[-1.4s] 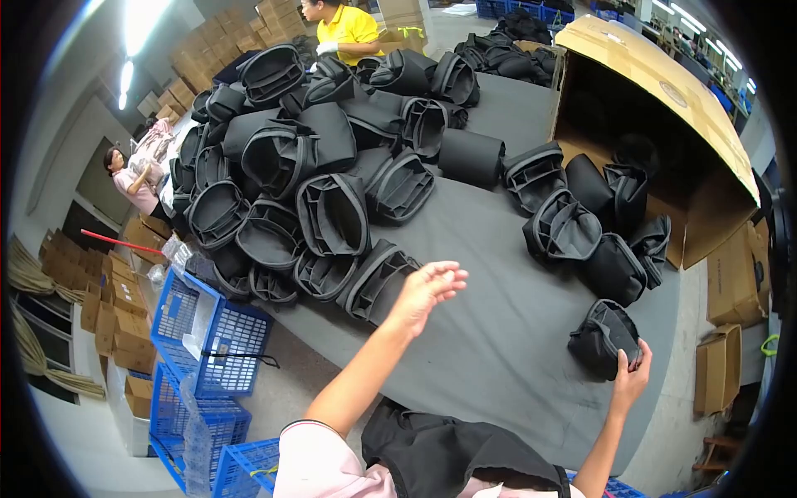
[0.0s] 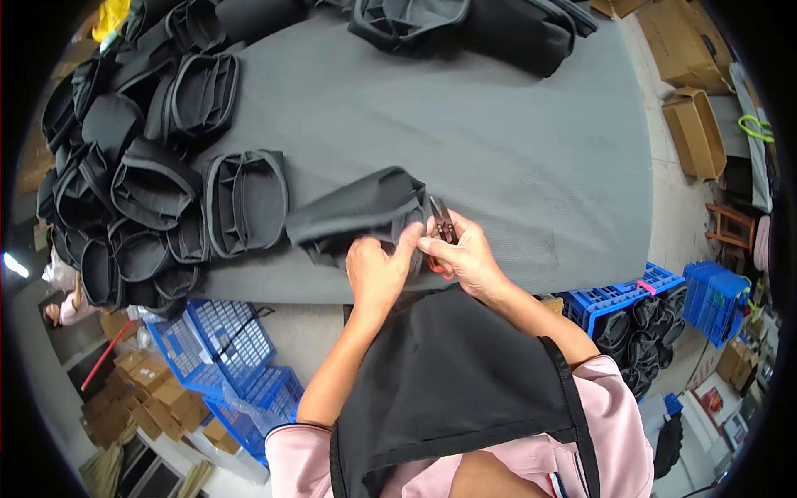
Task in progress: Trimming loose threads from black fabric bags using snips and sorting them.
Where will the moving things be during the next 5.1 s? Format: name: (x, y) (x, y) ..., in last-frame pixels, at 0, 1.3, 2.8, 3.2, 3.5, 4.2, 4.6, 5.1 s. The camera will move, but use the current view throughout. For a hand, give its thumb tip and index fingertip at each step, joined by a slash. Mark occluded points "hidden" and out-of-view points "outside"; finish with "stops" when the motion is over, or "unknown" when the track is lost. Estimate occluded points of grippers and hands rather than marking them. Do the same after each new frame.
black fabric organizer bag: (361, 218) (359, 217) (386, 220) (401, 260) (378, 249) (384, 242) (386, 249) (392, 252)
thread snips with orange loop: (441, 224) (459, 229) (429, 228) (470, 262) (440, 190) (458, 264) (456, 273) (465, 262)
left hand: (420, 228)/(388, 253) (412, 215)/(389, 243) (407, 247)/(403, 245) (441, 298)/(428, 306) (433, 297)/(440, 294) (432, 283)/(430, 273) (413, 288)/(422, 279) (414, 289)/(429, 266)
right hand: (419, 239)/(428, 235) (453, 237)/(455, 221) (419, 245)/(418, 235) (438, 253)/(460, 260) (416, 189)/(423, 215) (459, 269)/(459, 253) (451, 281)/(447, 267) (460, 273)/(458, 256)

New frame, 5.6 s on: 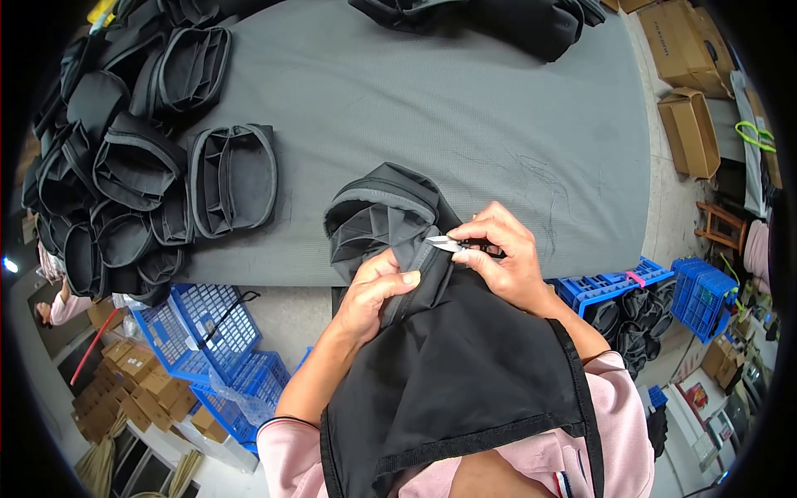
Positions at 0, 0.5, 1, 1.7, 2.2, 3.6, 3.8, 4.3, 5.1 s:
black fabric organizer bag: (390, 232) (385, 210) (389, 212) (384, 190) (383, 224) stops
thread snips with orange loop: (461, 245) (481, 235) (464, 194) (453, 205) (461, 172) (461, 203) (459, 202) stops
left hand: (414, 274)/(431, 250) (390, 225)/(398, 214) (407, 239)/(418, 215) (322, 160)/(349, 153) (443, 183)/(423, 195) (436, 200)/(422, 193) stops
right hand: (458, 252)/(456, 233) (468, 244)/(470, 221) (465, 204)/(464, 189) (428, 210)/(448, 191) (443, 177)/(447, 187) (475, 208)/(467, 194) (474, 210)/(465, 195) (480, 206)/(469, 187) (473, 200)/(465, 191)

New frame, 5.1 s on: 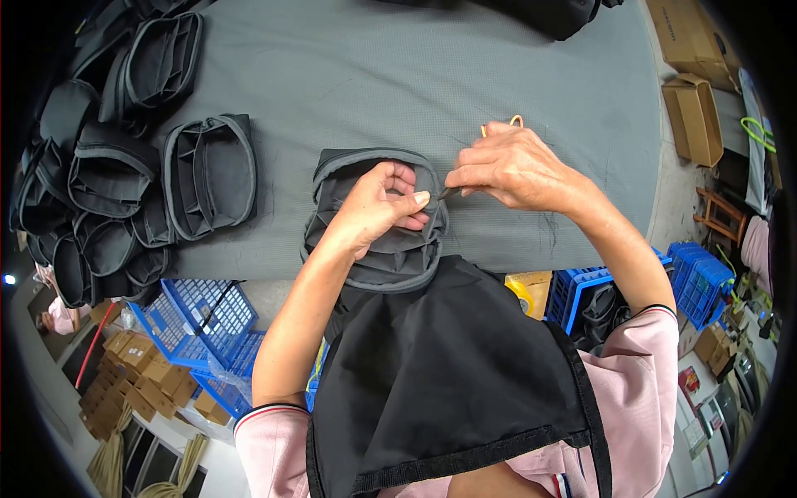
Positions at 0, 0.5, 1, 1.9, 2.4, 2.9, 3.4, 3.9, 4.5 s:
black fabric organizer bag: (376, 222) (372, 210) (377, 213) (381, 213) (382, 217) (386, 217) (385, 228) (387, 231) (384, 236)
thread snips with orange loop: (452, 190) (470, 222) (476, 210) (478, 208) (452, 168) (490, 183) (470, 215) (474, 217) (458, 245)
left hand: (430, 192)/(416, 180) (445, 244)/(406, 216) (427, 214)/(413, 212) (431, 205)/(419, 203) (439, 211)/(419, 205) (463, 215)/(434, 198) (443, 228)/(437, 201) (442, 235)/(434, 215) (414, 210)/(418, 203)
right hand: (470, 192)/(462, 183) (443, 227)/(449, 214) (455, 212)/(454, 205) (461, 215)/(460, 212) (428, 190)/(450, 173) (458, 190)/(473, 167) (460, 224)/(462, 201) (468, 219)/(472, 206) (454, 255)/(451, 233)

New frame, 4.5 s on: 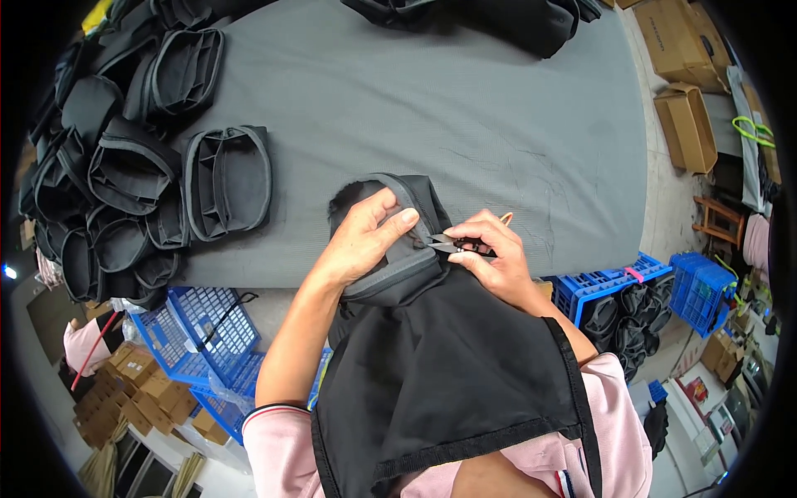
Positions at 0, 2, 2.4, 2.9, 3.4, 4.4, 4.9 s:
black fabric organizer bag: (398, 11) (398, 11) (398, 11) outside (331, 148) (344, 185) (348, 178)
thread snips with orange loop: (458, 245) (536, 166) (530, 4) (473, 77) (424, 148) (445, 173) (447, 190)
left hand: (417, 212)/(421, 207) (123, 140)/(135, 119) (326, 55)/(326, 38) (397, 43)/(399, 21) (334, 223)/(346, 181) (413, 203)/(387, 207) (408, 189)/(396, 191)
right hand: (454, 255)/(451, 235) (510, 159)/(497, 167) outside/(502, 7) (437, 14)/(464, 15) (395, 157)/(406, 150) (419, 182)/(420, 189) (439, 198)/(445, 175)

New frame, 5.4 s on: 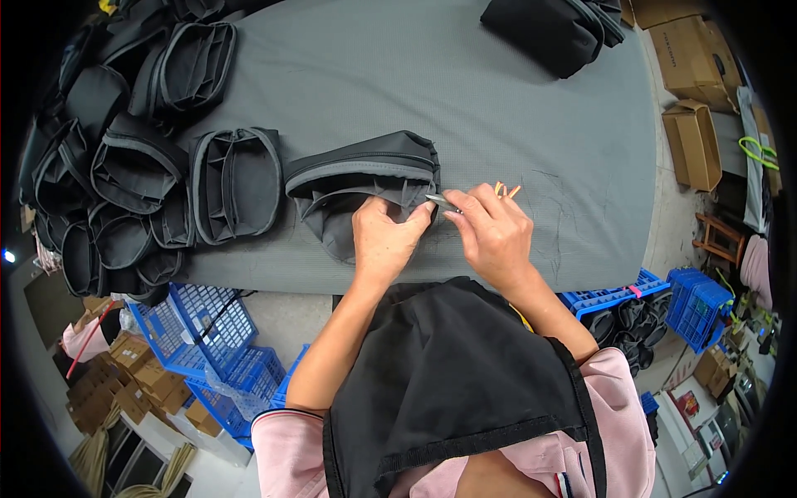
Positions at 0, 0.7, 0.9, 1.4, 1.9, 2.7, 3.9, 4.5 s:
black fabric organizer bag: (362, 190) (376, 190) (375, 189) (378, 192) (383, 192) (394, 237) (392, 236) (385, 258)
thread snips with orange loop: (446, 203) (478, 213) (467, 236) (453, 233) (461, 218) (459, 207) (481, 259) (473, 257)
left hand: (426, 205)/(413, 200) (435, 193)/(416, 203) (437, 193)/(419, 199) (441, 195)/(421, 199) (430, 247)/(409, 196) (461, 276)/(455, 265) (452, 279)/(439, 257) (404, 261)/(424, 262)
right hand: (452, 214)/(454, 194) (467, 217)/(469, 203) (462, 241)/(463, 225) (451, 241)/(454, 224) (444, 227)/(440, 206) (441, 207)/(455, 220) (479, 264)/(475, 246) (462, 269)/(460, 247)

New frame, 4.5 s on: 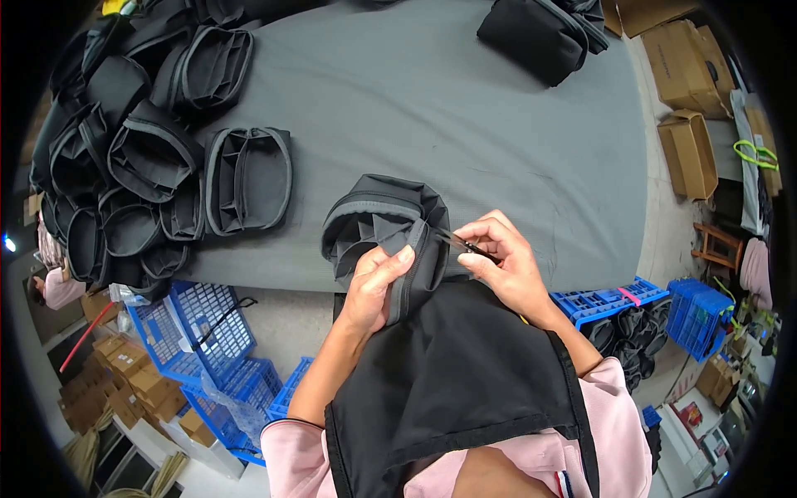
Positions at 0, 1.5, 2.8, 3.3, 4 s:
black fabric organizer bag: (389, 239) (387, 229) stops
thread snips with orange loop: (471, 247) (454, 179) (479, 231) (462, 217) (469, 210)
left hand: (406, 248)/(425, 251) (447, 205)/(422, 207) (441, 211)/(416, 215) (422, 222)/(418, 214) (433, 209)/(419, 211)
right hand: (461, 258)/(459, 237) (439, 183)/(441, 189) (459, 232)/(466, 221) (445, 227)/(449, 224) (450, 218)/(450, 213)

